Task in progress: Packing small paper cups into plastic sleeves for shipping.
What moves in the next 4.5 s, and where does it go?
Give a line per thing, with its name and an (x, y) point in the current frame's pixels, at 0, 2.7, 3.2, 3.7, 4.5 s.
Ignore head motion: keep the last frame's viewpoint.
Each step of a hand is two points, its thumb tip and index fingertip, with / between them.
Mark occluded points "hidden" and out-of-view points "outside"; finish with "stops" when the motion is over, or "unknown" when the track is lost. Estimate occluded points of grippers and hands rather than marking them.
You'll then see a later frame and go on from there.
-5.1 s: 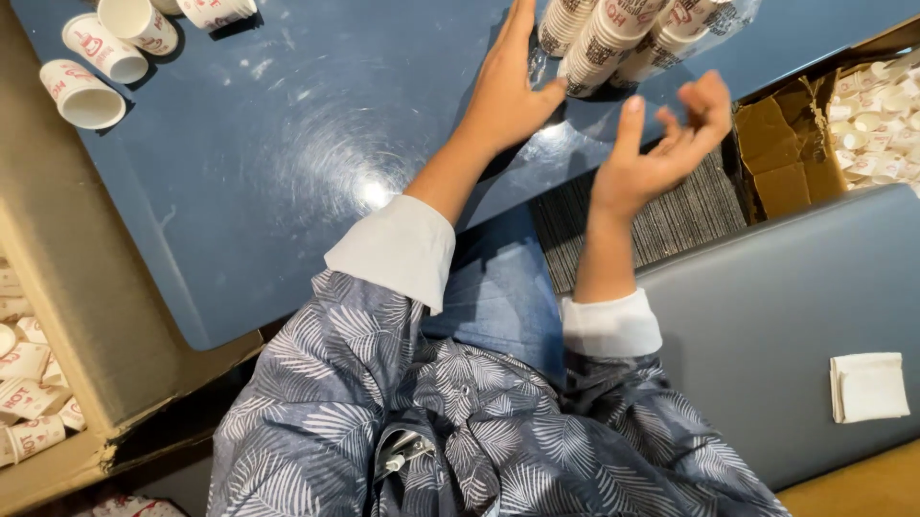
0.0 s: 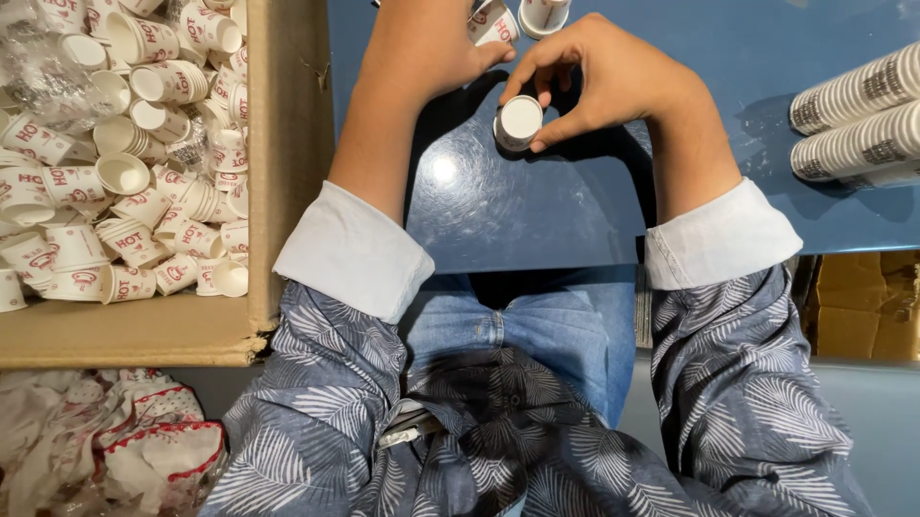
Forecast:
white paper cup with red print: (519, 122) (503, 160) stops
white paper cup with red print: hidden (580, 68) (559, 52) (546, 114) (534, 131)
right hand: (535, 152)/(508, 104) (597, 107)/(574, 72) (585, 78)/(584, 59) (556, 140)/(547, 85) (558, 164)/(561, 123)

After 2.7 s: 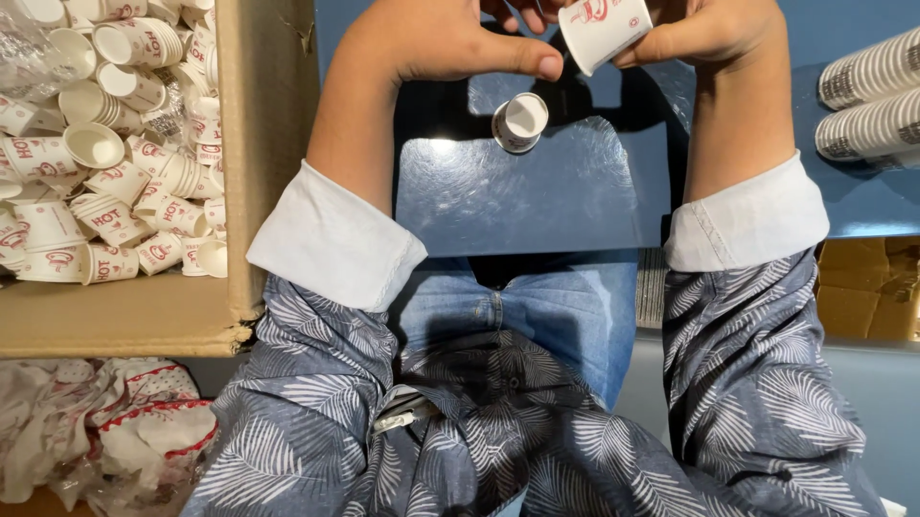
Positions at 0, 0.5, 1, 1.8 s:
white paper cup with red print: (604, 29) (581, 11) (566, 81) (552, 99)
right hand: (621, 74)/(599, 33) (609, 41)/(608, 19) (578, 109)/(572, 46) (578, 136)/(584, 91)

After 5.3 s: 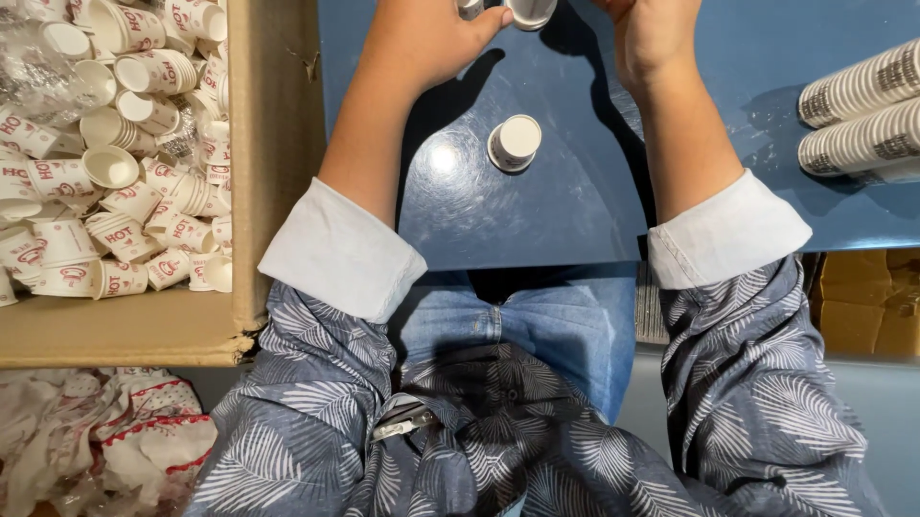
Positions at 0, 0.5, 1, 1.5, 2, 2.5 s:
white paper cup with red print: hidden (566, 22) (543, 120) (533, 127) (531, 129) (525, 134)

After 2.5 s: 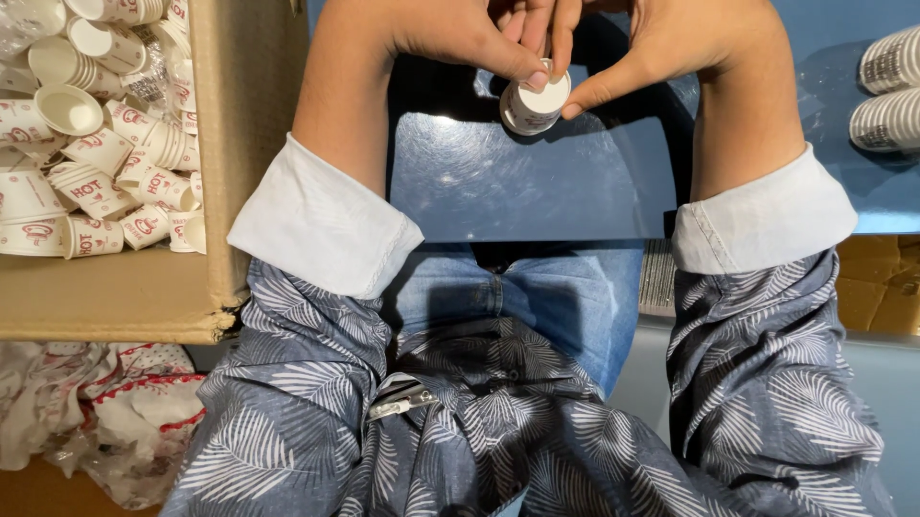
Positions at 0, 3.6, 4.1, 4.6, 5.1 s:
white paper cup with red print: (536, 98) (532, 116) (532, 116) (532, 116) hidden
white paper cup with red print: hidden hidden outside (564, 49) (547, 95)

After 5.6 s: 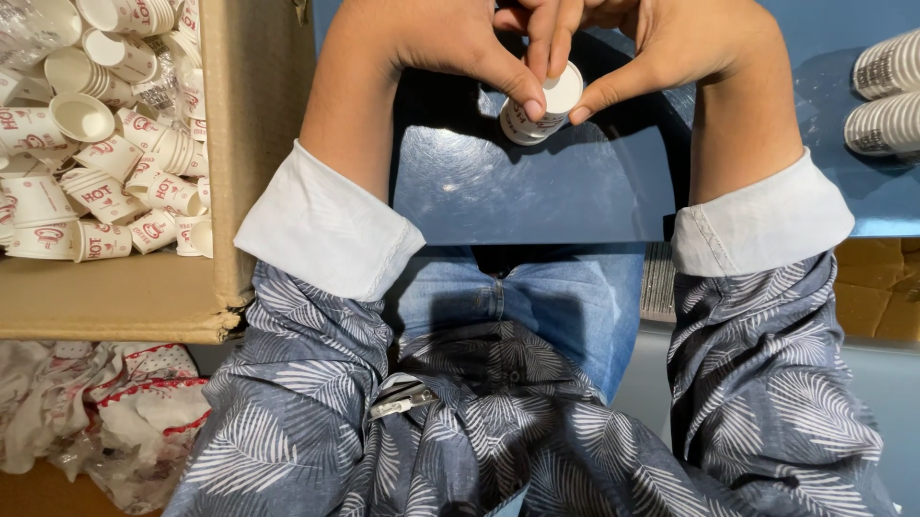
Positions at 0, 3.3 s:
white paper cup with red print: (543, 99) (537, 120)
left hand: (545, 114)/(541, 85) outside

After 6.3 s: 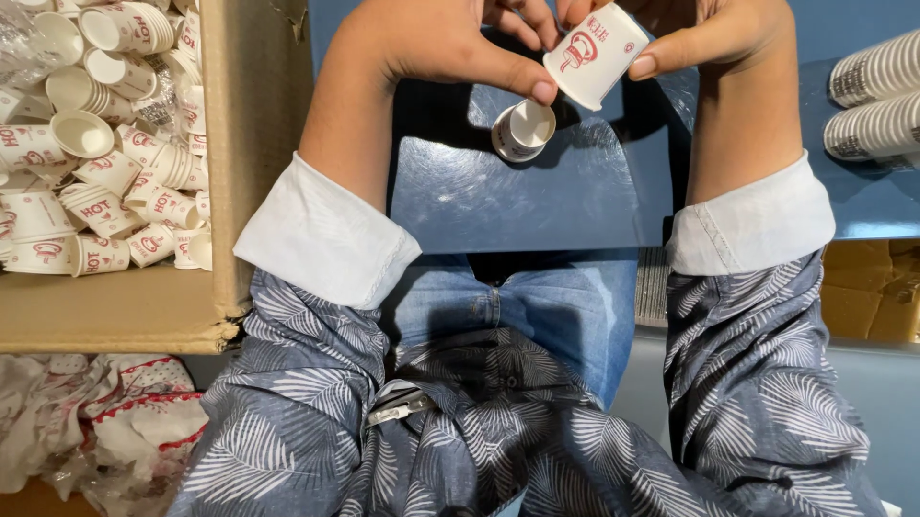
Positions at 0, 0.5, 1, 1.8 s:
white paper cup with red print: (597, 56) (556, 34) (563, 107) (543, 125)
left hand: (545, 108)/(560, 47) (543, 73)/(537, 27) (554, 89)/(537, 71) (537, 105)/(519, 81)

